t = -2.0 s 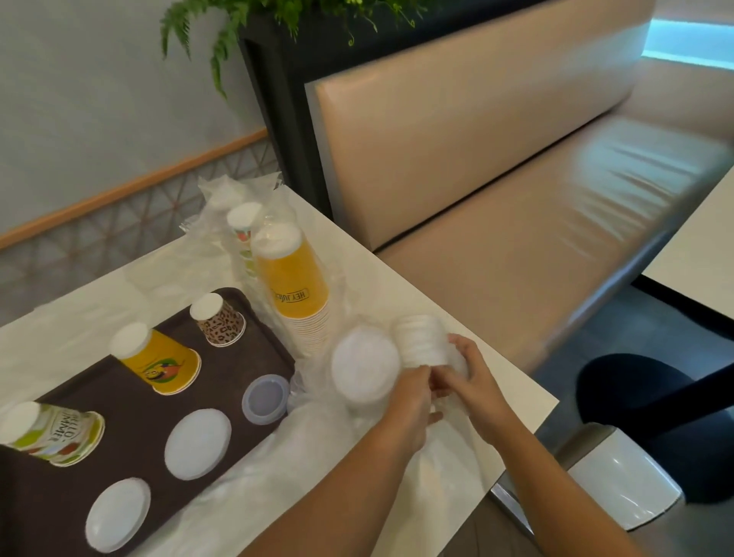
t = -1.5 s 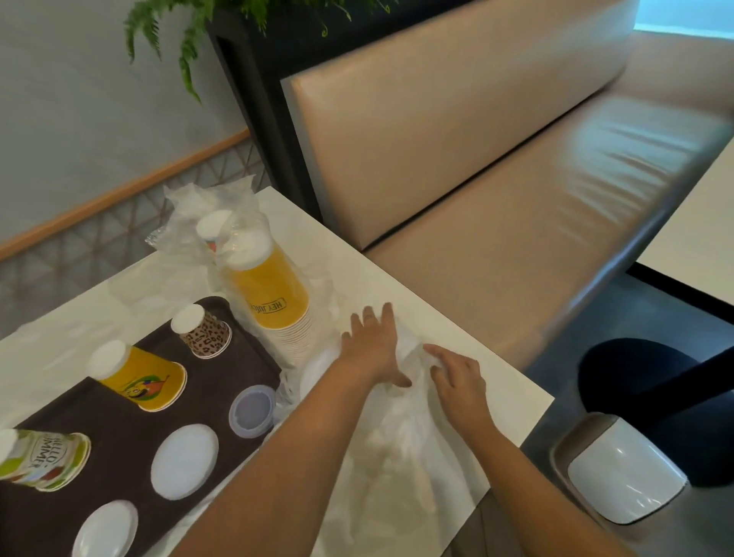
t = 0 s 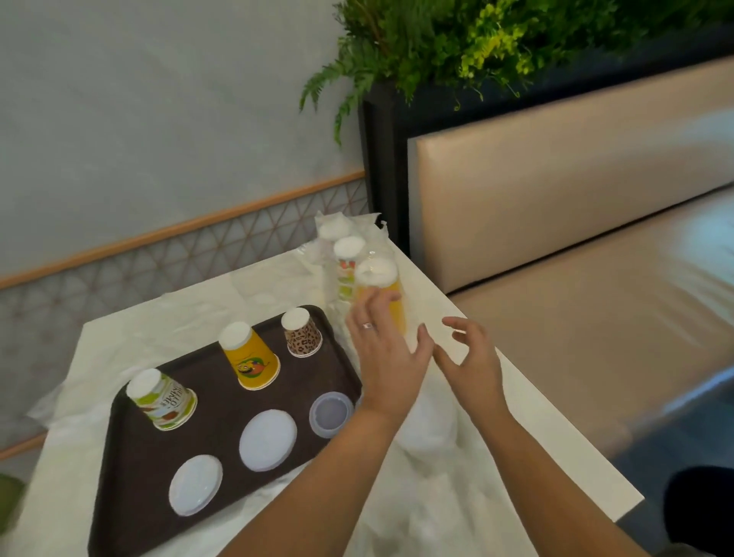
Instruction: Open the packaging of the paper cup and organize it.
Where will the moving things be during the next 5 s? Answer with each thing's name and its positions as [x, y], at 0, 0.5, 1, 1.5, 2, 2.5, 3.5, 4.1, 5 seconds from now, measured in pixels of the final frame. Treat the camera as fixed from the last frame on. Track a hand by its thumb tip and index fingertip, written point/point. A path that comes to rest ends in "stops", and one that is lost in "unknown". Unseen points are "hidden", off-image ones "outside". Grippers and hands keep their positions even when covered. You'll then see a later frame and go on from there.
stack of yellow paper cups: [382, 296] [382, 305] [335, 282] [91, 346] outside outside outside outside outside
clear plastic cup sleeve: [380, 281] [381, 288] [319, 241] [18, 322] outside outside outside outside outside
left hand: [420, 324]/[395, 293] [409, 317]/[365, 290] [365, 292]/[315, 248] [17, 353]/[25, 300] outside outside outside outside outside
right hand: [431, 348]/[441, 321] [373, 344]/[392, 304] [354, 313]/[376, 275] [208, 376]/[255, 314] outside/[28, 398] outside outside outside outside

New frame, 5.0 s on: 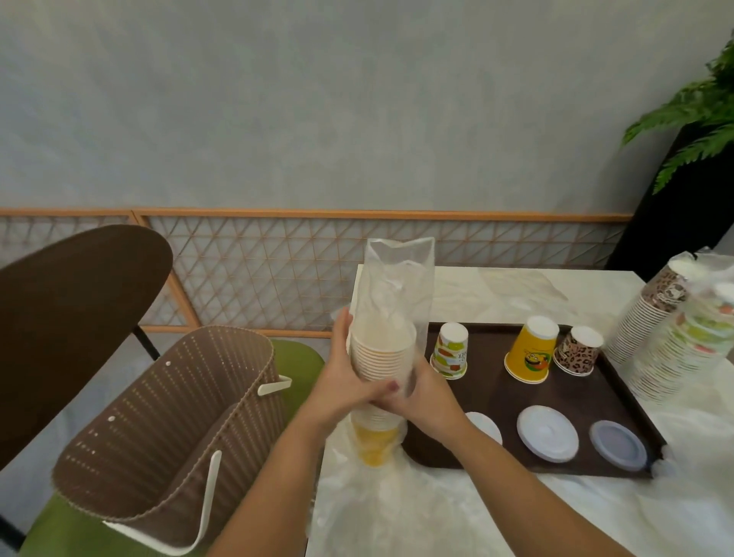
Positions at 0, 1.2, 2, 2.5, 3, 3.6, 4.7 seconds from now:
stack of yellow paper cups: [380, 385] [374, 381] [381, 382] [371, 386] [372, 388] [376, 371] [353, 363]
clear plastic cup sleeve: [392, 316] [376, 348] [386, 404] [391, 423] [390, 434] [373, 456] [379, 448]
left hand: [402, 390]/[359, 311] [405, 415]/[376, 367] [393, 477]/[373, 408] [395, 436]/[366, 381] [403, 449]/[377, 401] [386, 459]/[375, 422] [373, 449]/[379, 422]
right hand: [362, 398]/[387, 347] [353, 412]/[373, 356] [363, 459]/[376, 408] [359, 469]/[371, 421] [373, 431]/[388, 374] [359, 423]/[380, 370] [347, 413]/[364, 368]

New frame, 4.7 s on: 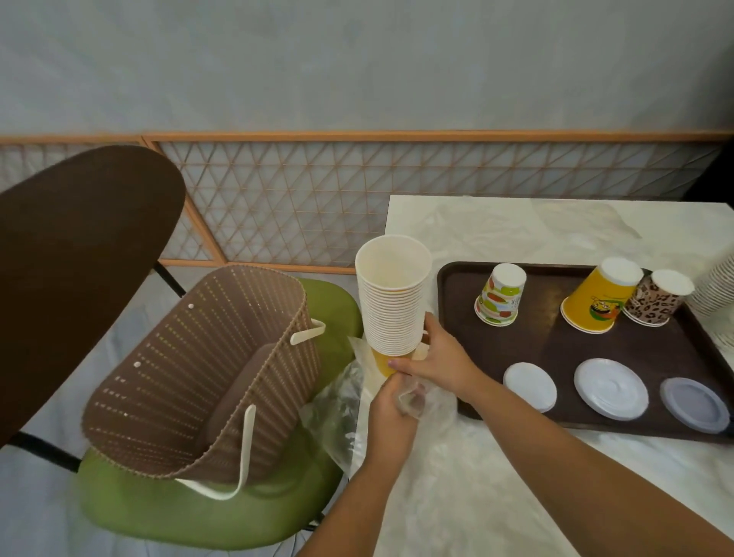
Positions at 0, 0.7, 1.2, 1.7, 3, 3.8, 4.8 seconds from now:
clear plastic cup sleeve: [422, 399] [556, 365] [560, 336] outside [518, 501] [502, 501] [490, 491]
left hand: [414, 399]/[423, 373] [460, 391]/[443, 346] [415, 404]/[409, 376] [425, 404]/[419, 401] [435, 509]/[431, 503] [479, 546]/[474, 512] [438, 533]/[435, 479]
right hand: [387, 362]/[404, 313] [567, 382]/[565, 360] [604, 396]/[603, 372] outside outside/[534, 503] outside/[560, 510] [479, 547]/[481, 491]

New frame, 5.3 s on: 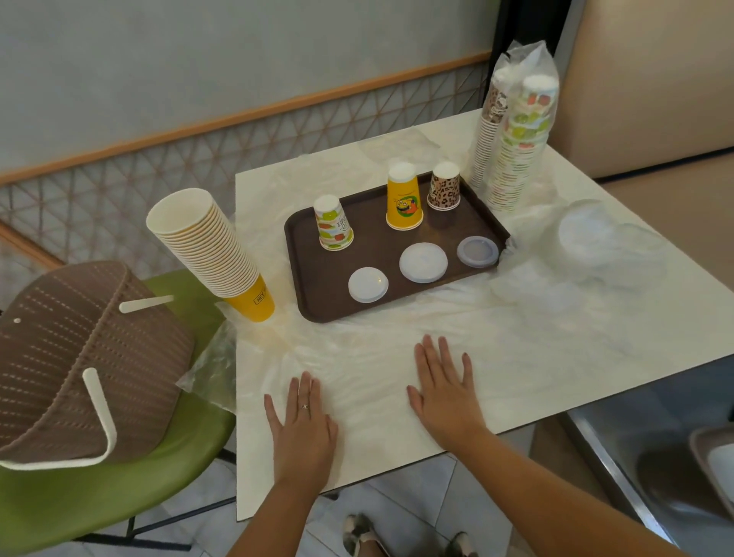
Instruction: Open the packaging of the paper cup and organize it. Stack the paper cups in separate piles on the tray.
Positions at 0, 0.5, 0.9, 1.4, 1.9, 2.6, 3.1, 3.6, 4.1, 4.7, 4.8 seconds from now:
stack of yellow paper cups: [213, 257] [213, 257] [213, 257] [213, 257] [213, 257] [214, 256] [229, 215] [285, 170] [331, 182] [330, 162] [332, 162]
clear plastic cup sleeve: [384, 368] [412, 364] [429, 349] [438, 349] [424, 344] stops
small bunch of yellow paper cups: hidden hidden hidden hidden hidden hidden hidden hidden [287, 6] [353, 29] [370, 43]
left hand: [321, 415]/[313, 388] [396, 385]/[387, 360] [397, 386]/[387, 362] [396, 388]/[386, 351] [393, 366]/[379, 353] [270, 276]/[191, 263] [276, 243]/[226, 215] [322, 216]/[270, 175] [359, 201]/[311, 164] [360, 178]/[312, 150] [361, 178]/[313, 151]
right hand: [414, 386]/[427, 351] [438, 376]/[456, 348] [499, 362]/[499, 325] [546, 346]/[542, 308] [530, 337]/[516, 331] [286, 282]/[281, 246] [221, 213]/[247, 151] [269, 148]/[265, 79] [326, 69]/[313, 21] [376, 142]/[368, 105] [382, 140]/[383, 105]

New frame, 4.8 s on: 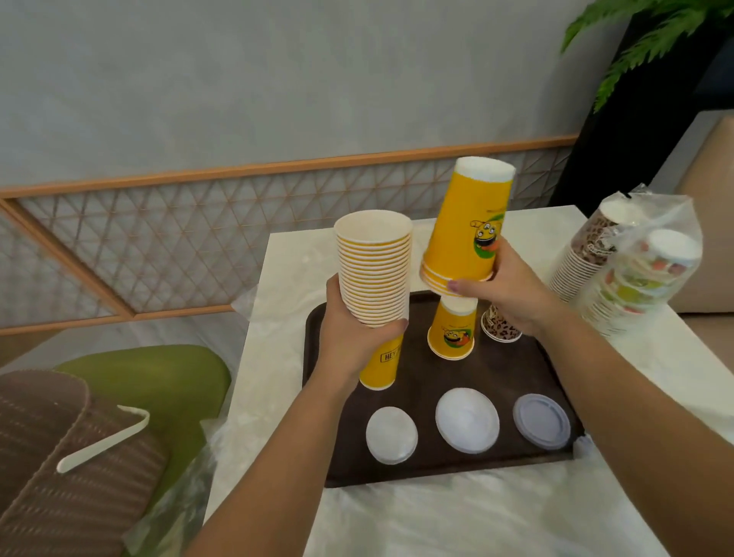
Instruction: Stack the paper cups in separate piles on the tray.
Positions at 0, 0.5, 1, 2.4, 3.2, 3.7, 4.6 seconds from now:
stack of yellow paper cups: [375, 299] [364, 304] [368, 321] [361, 327] [362, 323] [379, 334] [372, 345]
small bunch of yellow paper cups: [468, 227] [436, 302] [430, 340] stops
small bunch of yellow paper cups: hidden hidden hidden [431, 257] [431, 297] [438, 322] [438, 322]
left hand: [408, 322]/[355, 271] [399, 324]/[350, 278] [398, 348]/[354, 295] [397, 341]/[346, 283] [397, 340]/[350, 289] [405, 362]/[367, 299] [403, 348]/[357, 288]
right hand: [446, 288]/[454, 234] [419, 336]/[444, 293] [416, 291]/[448, 254] [427, 308]/[417, 255] [417, 329]/[437, 298] [380, 322]/[378, 237] [455, 294]/[441, 232]

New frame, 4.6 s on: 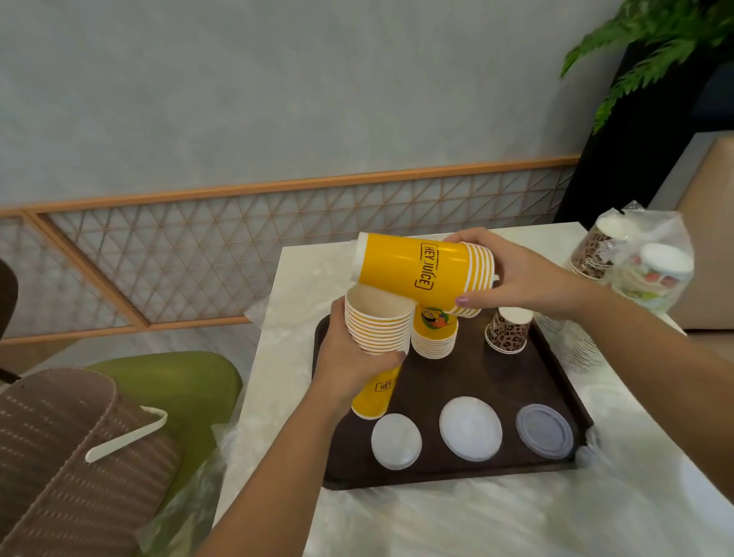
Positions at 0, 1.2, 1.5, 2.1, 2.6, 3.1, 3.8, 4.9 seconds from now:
stack of yellow paper cups: [377, 348] [380, 343] [401, 341] [394, 370] [382, 349] [381, 343] [378, 344] [377, 365]
small bunch of yellow paper cups: [424, 272] [441, 310] stops
small bunch of yellow paper cups: hidden hidden hidden [438, 293] [439, 286] [462, 214] [438, 280] [438, 280]
left hand: [407, 353]/[364, 296] [409, 350]/[368, 296] [427, 369]/[395, 306] [429, 364]/[392, 301] [414, 346]/[372, 287] [411, 340]/[364, 283] [405, 344]/[368, 294] [409, 336]/[369, 287]
right hand: [455, 300]/[443, 244] [435, 284]/[463, 250] [393, 350]/[384, 269] [442, 286]/[435, 219] [458, 333]/[454, 275] [432, 264]/[463, 225] [434, 287]/[479, 251] [453, 288]/[445, 232]

